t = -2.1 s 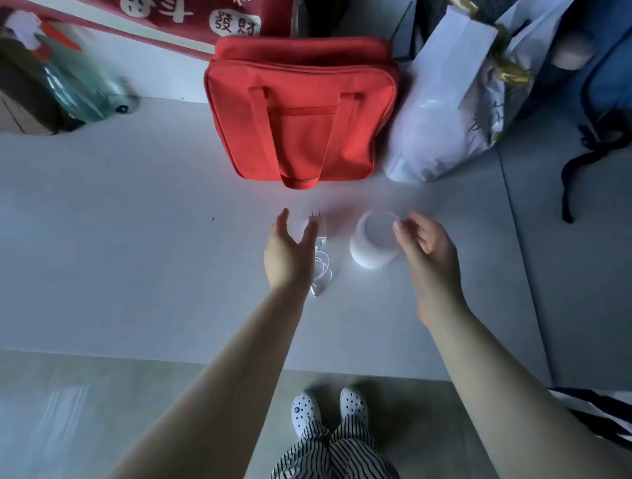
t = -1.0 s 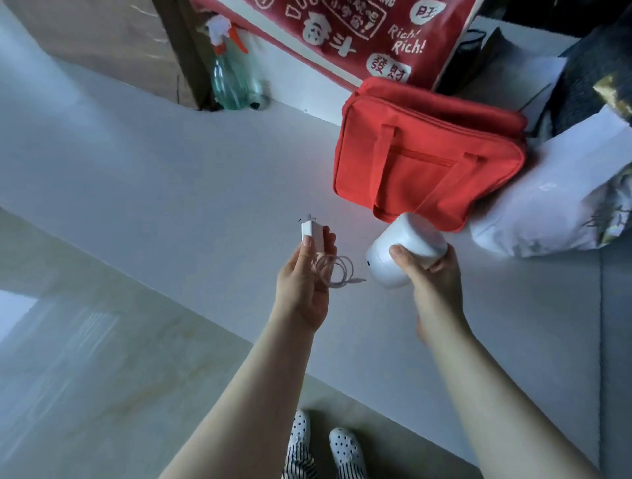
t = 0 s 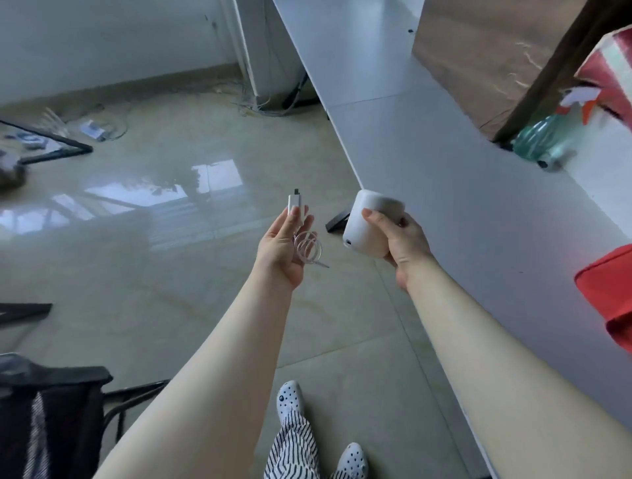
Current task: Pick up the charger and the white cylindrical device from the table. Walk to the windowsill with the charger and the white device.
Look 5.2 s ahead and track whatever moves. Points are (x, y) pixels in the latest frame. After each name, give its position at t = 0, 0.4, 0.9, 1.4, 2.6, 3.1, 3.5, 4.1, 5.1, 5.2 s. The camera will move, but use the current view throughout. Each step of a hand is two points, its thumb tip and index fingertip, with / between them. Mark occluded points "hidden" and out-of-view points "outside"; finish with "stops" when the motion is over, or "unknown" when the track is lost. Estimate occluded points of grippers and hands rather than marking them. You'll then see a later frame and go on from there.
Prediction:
white charger with cable: (298, 219) (210, 199) (160, 164) (153, 117) (90, 47) (80, 24) (76, 3) outside outside outside
white cylindrical device: (372, 224) (273, 185) (212, 146) (195, 97) (121, 35) (116, 19) outside outside outside outside
left hand: (298, 209)/(299, 204) (205, 189)/(209, 190) (154, 154)/(160, 156) (148, 104)/(154, 112) (86, 37)/(91, 41) (77, 16)/(79, 18) outside/(76, 1) outside outside outside
right hand: (364, 209)/(373, 207) (259, 174)/(271, 176) (198, 133)/(212, 138) (183, 84)/(194, 90) (109, 22)/(118, 32) (100, 3)/(116, 19) outside outside outside outside

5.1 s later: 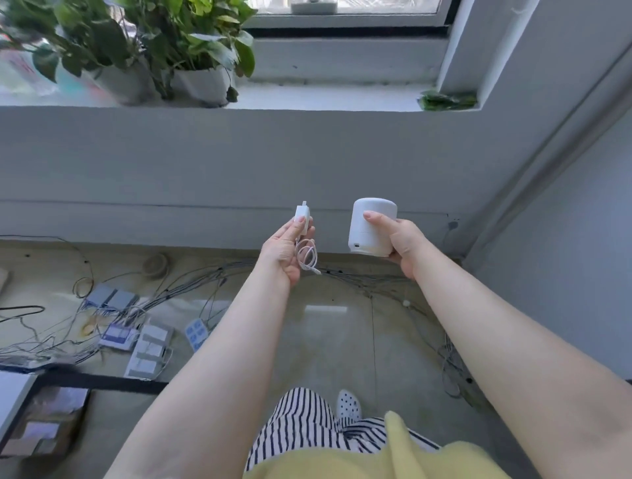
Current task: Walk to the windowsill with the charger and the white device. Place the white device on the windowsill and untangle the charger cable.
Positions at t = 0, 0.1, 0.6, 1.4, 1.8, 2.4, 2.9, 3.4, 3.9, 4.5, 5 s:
white charger with cable: (304, 224) (304, 207) (295, 117) (290, 64) (292, 63) (292, 63) (288, 54) (286, 50) (286, 49) (289, 48) (269, 49)
white cylindrical device: (372, 226) (366, 199) (329, 82) (318, 18) (324, 20) (328, 24) outside stops
left hand: (305, 217)/(307, 217) (305, 199)/(307, 200) (295, 108)/(299, 114) (289, 56)/(290, 65) (293, 55)/(293, 61) (293, 55)/(294, 62) (289, 49)/(292, 51) (285, 43)/(292, 44) (286, 44)/(294, 42) (288, 43)/(297, 41) (264, 48)/(274, 50)
right hand: (365, 214)/(369, 222) (360, 194)/(363, 203) (339, 107)/(341, 120) (328, 72)/(346, 61) (329, 77)/(348, 60) (332, 84)/(350, 63) (347, 39)/(349, 29) (303, 72)/(300, 77) (300, 68)/(301, 68) (294, 71)/(297, 71) (312, 59)/(313, 58)

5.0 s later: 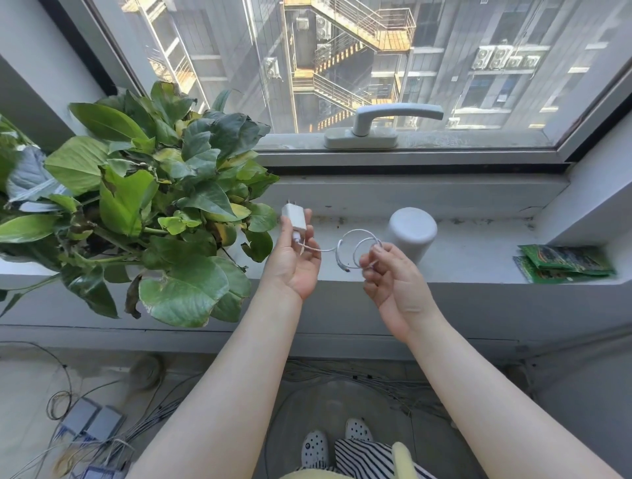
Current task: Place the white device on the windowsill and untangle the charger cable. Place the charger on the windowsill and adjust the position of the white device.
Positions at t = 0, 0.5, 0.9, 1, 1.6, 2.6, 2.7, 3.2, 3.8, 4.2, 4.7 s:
white charger with cable: (296, 225) (296, 222) (285, 231) (280, 225) (311, 218) (309, 226) (314, 229) (320, 235) stops
white cylindrical device: (409, 235) (409, 235) (409, 235) (409, 235) (409, 235) (409, 235) (409, 235) (409, 235) (409, 235) (423, 200) (419, 197)
left hand: (288, 216)/(302, 213) (289, 214)/(303, 212) (281, 226)/(288, 225) (277, 229)/(283, 227) (320, 218)/(303, 204) (320, 225)/(303, 219) (326, 228)/(308, 223) (334, 235)/(308, 229) (374, 229)/(358, 206) (411, 248)/(395, 208) (404, 249)/(398, 215)
right hand: (370, 248)/(373, 251) (370, 243)/(357, 244) (377, 210)/(371, 211) (390, 201)/(387, 200) (363, 239)/(362, 237) (358, 250)/(355, 259) (358, 250)/(355, 257) (349, 259)/(357, 243) (427, 259)/(441, 243) (407, 254)/(417, 209) (406, 254)/(410, 213)

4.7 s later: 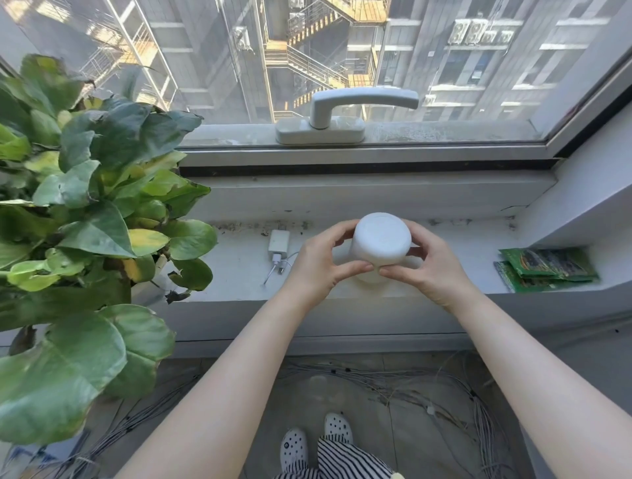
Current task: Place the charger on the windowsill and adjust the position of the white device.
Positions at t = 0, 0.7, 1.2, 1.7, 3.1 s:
white cylindrical device: (380, 245) (355, 241) (364, 247) (365, 247) (353, 243)
left hand: (374, 266)/(367, 224) (340, 221)/(341, 242) (344, 224)/(328, 215) (372, 235)/(338, 217) (343, 226)/(338, 229)
right hand: (377, 271)/(381, 222) (374, 261)/(353, 231) (369, 277)/(362, 231) (371, 247)/(358, 237) (364, 226)/(354, 236)

